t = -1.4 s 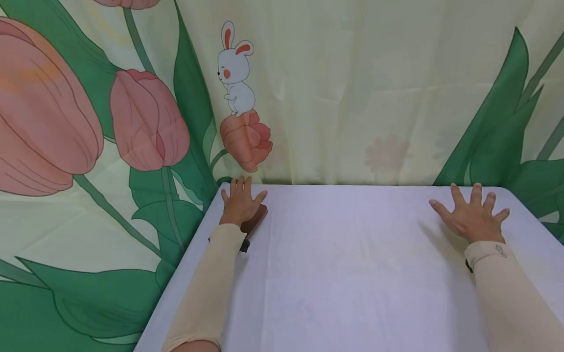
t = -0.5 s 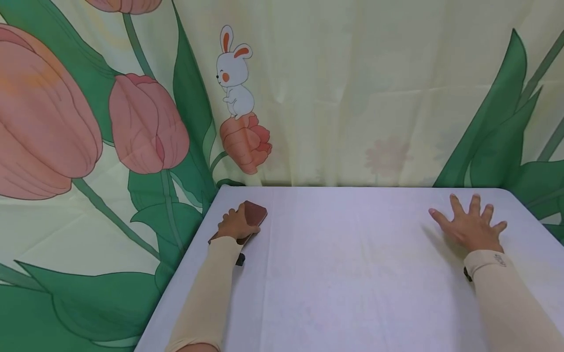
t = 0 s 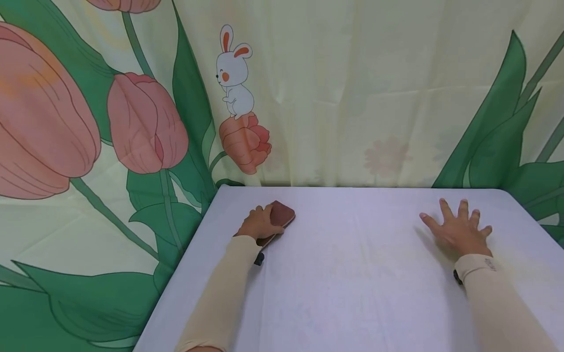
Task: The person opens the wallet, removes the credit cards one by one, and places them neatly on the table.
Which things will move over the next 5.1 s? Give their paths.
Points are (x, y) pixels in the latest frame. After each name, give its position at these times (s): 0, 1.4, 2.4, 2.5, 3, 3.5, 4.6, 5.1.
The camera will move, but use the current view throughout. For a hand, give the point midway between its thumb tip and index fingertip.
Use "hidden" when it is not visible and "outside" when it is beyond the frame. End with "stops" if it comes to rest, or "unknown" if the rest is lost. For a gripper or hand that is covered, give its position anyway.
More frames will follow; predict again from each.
maroon zip wallet: (269, 225) (341, 242) (346, 241) (347, 242) (346, 244) stops
left hand: (280, 218) (350, 242) (325, 247) stops
right hand: (439, 208) (361, 238) (372, 249) (375, 250) (381, 259) (387, 265) (396, 242) (388, 236)

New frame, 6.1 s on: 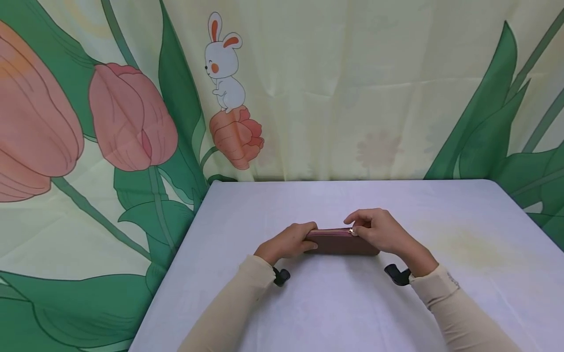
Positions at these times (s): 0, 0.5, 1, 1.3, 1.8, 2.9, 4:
left hand: (322, 244) (322, 244) (328, 239) (341, 233) (336, 227) (303, 230) (302, 231)
right hand: (354, 229) (345, 229) (337, 227) (335, 226) (347, 228) (349, 229) (317, 239)

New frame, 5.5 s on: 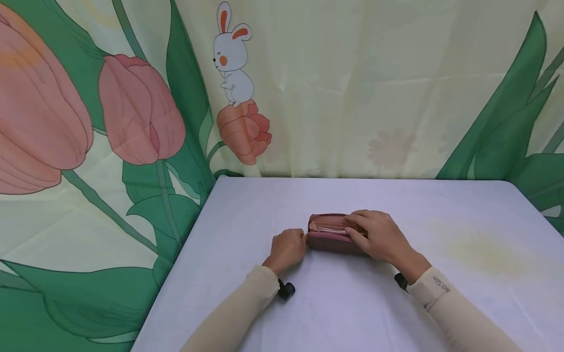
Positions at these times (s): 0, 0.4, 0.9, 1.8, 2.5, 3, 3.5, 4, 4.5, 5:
blue credit card: hidden hidden hidden hidden hidden hidden (348, 227) (373, 201) (415, 197) (421, 208)
left hand: (308, 242) (311, 224) (335, 227) (336, 231) (335, 234) stops
right hand: (349, 225) (352, 226) (354, 230) (356, 226) (358, 230) (356, 239) (362, 228) (390, 201) (430, 195) (435, 207)

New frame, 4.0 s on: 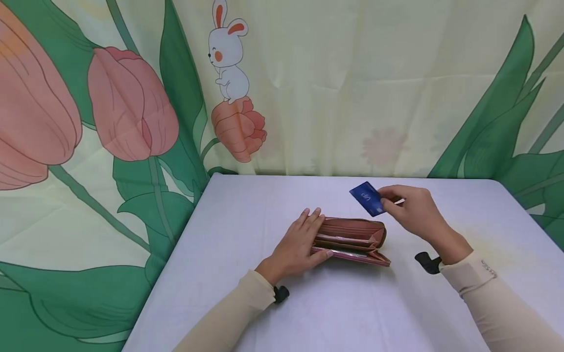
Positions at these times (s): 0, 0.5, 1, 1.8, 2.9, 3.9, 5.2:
blue credit card: (368, 198) (407, 195) (413, 206) (409, 210) stops
right hand: (384, 198) (423, 193) (427, 205) (425, 209) (389, 194) (348, 220) (337, 239)

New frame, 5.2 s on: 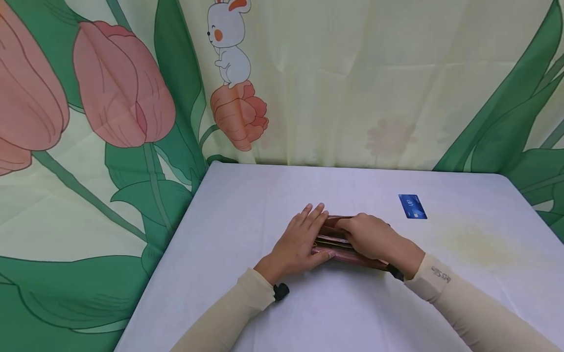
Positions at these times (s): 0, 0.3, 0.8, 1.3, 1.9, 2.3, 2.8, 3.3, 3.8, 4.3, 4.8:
blue credit card: hidden hidden hidden hidden (350, 234) (369, 216) (428, 178) (451, 186) (444, 201) stops
right hand: (341, 234) (350, 235) (352, 246) (355, 244) (360, 233) (380, 212) (442, 177) (465, 185) (460, 202) (459, 206) (442, 182)

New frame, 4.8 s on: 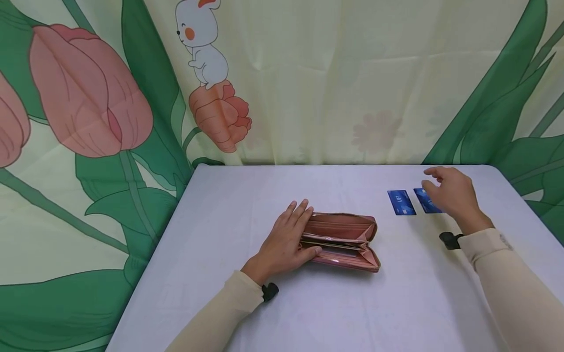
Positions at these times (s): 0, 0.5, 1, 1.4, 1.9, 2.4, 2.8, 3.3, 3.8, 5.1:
red credit card: hidden hidden hidden hidden hidden hidden hidden hidden (345, 224) (414, 227)
right hand: (429, 177) (387, 174) (354, 197) (335, 221) (331, 245) (340, 247) (342, 248) (342, 243) (353, 221) (426, 221)

